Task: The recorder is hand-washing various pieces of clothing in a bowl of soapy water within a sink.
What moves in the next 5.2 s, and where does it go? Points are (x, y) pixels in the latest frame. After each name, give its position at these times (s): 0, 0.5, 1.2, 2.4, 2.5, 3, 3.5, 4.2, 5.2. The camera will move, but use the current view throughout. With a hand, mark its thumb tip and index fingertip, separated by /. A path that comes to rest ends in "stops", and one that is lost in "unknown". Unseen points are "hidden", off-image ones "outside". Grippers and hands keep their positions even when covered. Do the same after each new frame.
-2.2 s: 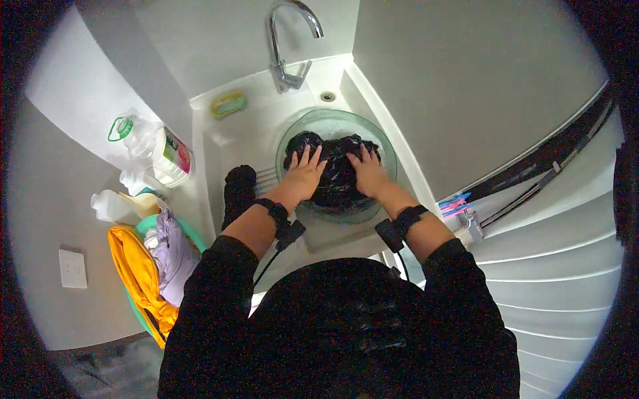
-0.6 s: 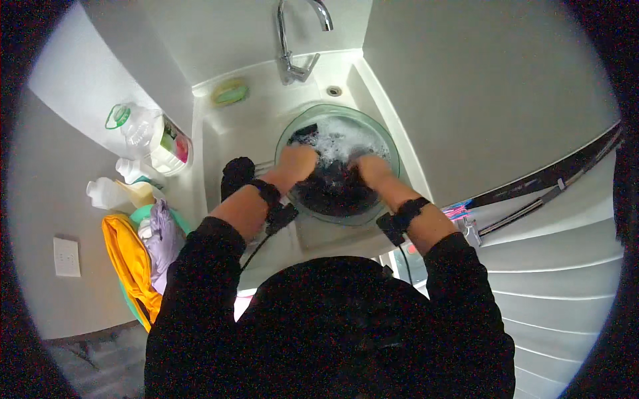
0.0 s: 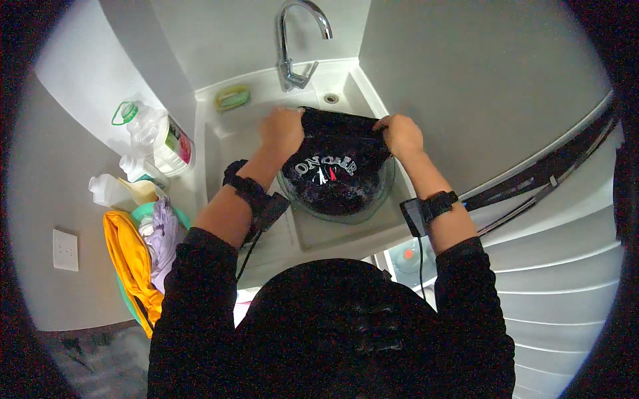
black garment with white and red print: (334, 165) (330, 179) (332, 190) (337, 184) (337, 180) (352, 106) (375, 118) (364, 134) (326, 174)
left hand: (295, 119)/(294, 117) (304, 181)/(316, 160) (311, 177)/(312, 165) (349, 134)/(355, 121) (358, 139)/(353, 114) (370, 139)/(357, 110) (352, 174)/(347, 158) (368, 111)/(370, 83) (312, 185)/(320, 161)
right hand: (389, 134)/(379, 129) (352, 185)/(349, 158) (355, 185)/(350, 174) (336, 151)/(341, 125) (344, 144)/(350, 139) outside/(364, 3) (428, 4)/(428, 9) (389, 115)/(395, 120) (334, 192)/(338, 161)

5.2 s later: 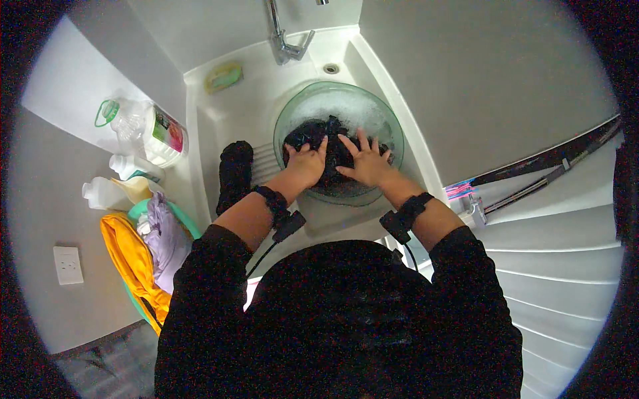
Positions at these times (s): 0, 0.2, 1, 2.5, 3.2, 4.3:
black garment with white and red print: (329, 152) (325, 149) (332, 156) (332, 162) (335, 159) (348, 140)
left hand: (316, 163)/(322, 137) (316, 163)/(322, 140) (316, 165)/(315, 163) (316, 170)/(315, 169) (316, 166)/(318, 159) (328, 137)/(325, 111)
right hand: (339, 171)/(343, 137) (338, 173)/(341, 140) (340, 174)/(343, 146) (354, 178)/(353, 172) (349, 168)/(342, 154) (370, 135)/(369, 114)

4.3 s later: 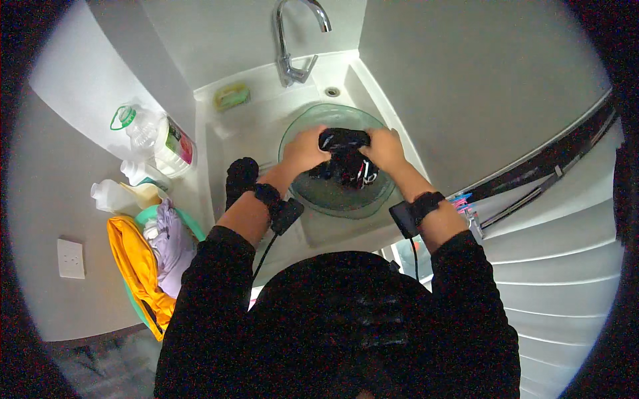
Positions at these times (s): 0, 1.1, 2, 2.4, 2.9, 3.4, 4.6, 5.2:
black garment with white and red print: (345, 158) (335, 180) (342, 182) (351, 130) (336, 154) (335, 171) (334, 181) (347, 131)
left hand: (327, 154)/(325, 130) (319, 183)/(327, 163) (347, 175)/(348, 138) (352, 132)/(343, 92) (313, 144)/(314, 121) (323, 193)/(335, 156) (324, 195)/(325, 175) (350, 130)/(347, 106)
right hand: (366, 152)/(365, 132) (352, 176)/(350, 166) (352, 158)/(353, 146) (364, 91)/(353, 76) (359, 146)/(353, 121) (355, 182)/(358, 159) (352, 180)/(352, 166) (360, 86)/(355, 79)

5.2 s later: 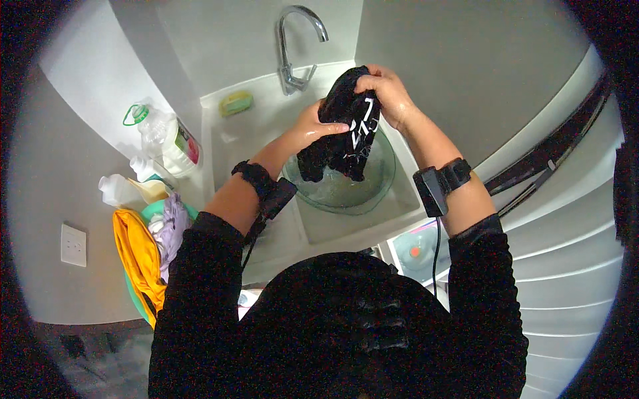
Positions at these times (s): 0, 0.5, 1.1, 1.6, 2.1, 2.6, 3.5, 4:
black garment with white and red print: (345, 130) (334, 168) (333, 183) (336, 191) (340, 192) (344, 140) (336, 168) (334, 178)
left hand: (349, 129)/(345, 109) (326, 154)/(324, 133) (328, 200)/(330, 161) (330, 203)/(331, 176) (323, 199)/(331, 180) (341, 127)/(338, 96) (332, 180)/(334, 147) (325, 190)/(340, 162)
right hand: (356, 87)/(352, 82) (358, 147)/(358, 127) (355, 185)/(345, 165) (351, 187)/(347, 168) (352, 182)/(348, 172) (351, 101)/(335, 70) (358, 164)/(351, 148) (355, 179)/(350, 159)

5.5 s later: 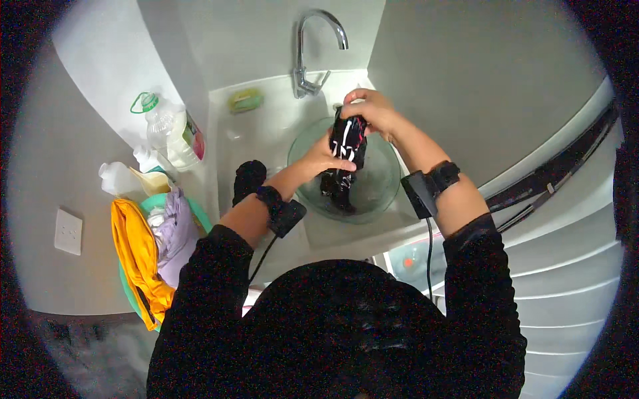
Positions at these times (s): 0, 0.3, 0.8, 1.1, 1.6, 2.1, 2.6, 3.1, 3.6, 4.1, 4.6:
black garment with white and red print: (345, 156) (345, 153) (343, 162) (344, 168) (336, 184) (328, 172) (329, 173) (344, 154) (326, 124) (341, 131) (336, 145)
left hand: (355, 171)/(353, 135) (363, 148)/(358, 138) (353, 150)/(357, 151) (359, 157)/(362, 158) (352, 172)/(345, 164) (344, 163)/(337, 159) (347, 159)/(349, 158) (334, 161)/(336, 144) (332, 120)/(321, 104) (349, 122)/(342, 115) (342, 133)/(342, 131)
right hand: (343, 116)/(345, 109) (341, 94)/(340, 94) (364, 113)/(348, 111) (349, 119)/(347, 123) (339, 137)/(341, 139) (345, 140)/(346, 133) (357, 138)/(344, 127) (356, 169)/(356, 166) (328, 163)/(344, 126) (321, 149)/(325, 139) (329, 164)/(329, 159)

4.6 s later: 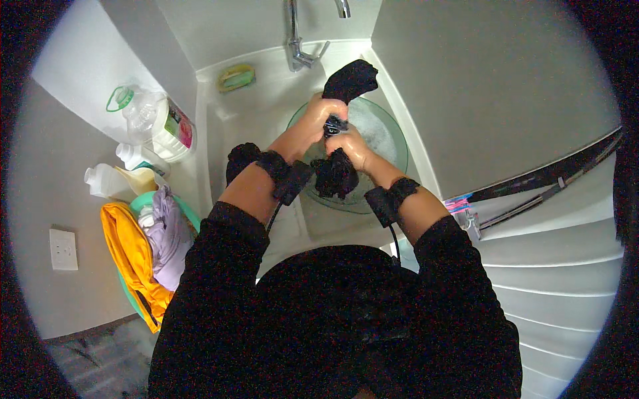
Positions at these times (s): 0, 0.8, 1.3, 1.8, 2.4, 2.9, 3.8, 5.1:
black garment with white and red print: (337, 126) (357, 101) (358, 99) (325, 98) (320, 105) (335, 108) (286, 134) (240, 169)
plain black garment: (242, 161) (242, 161) (242, 161) (242, 161) (242, 161) (242, 161) (240, 171) (360, 151)
left hand: (343, 113)/(344, 110) (363, 143)/(360, 132) (361, 138)/(348, 135) (351, 112)/(340, 109) (346, 123)/(335, 113) (336, 132)/(335, 109) (246, 173)/(228, 161) (335, 124)/(331, 109)
right hand: (329, 147)/(330, 140) (340, 99)/(340, 90) (341, 105)/(345, 106) (351, 109)/(331, 109) (338, 120)/(329, 124) (337, 115)/(345, 82) (290, 132)/(291, 120) (377, 138)/(374, 136)

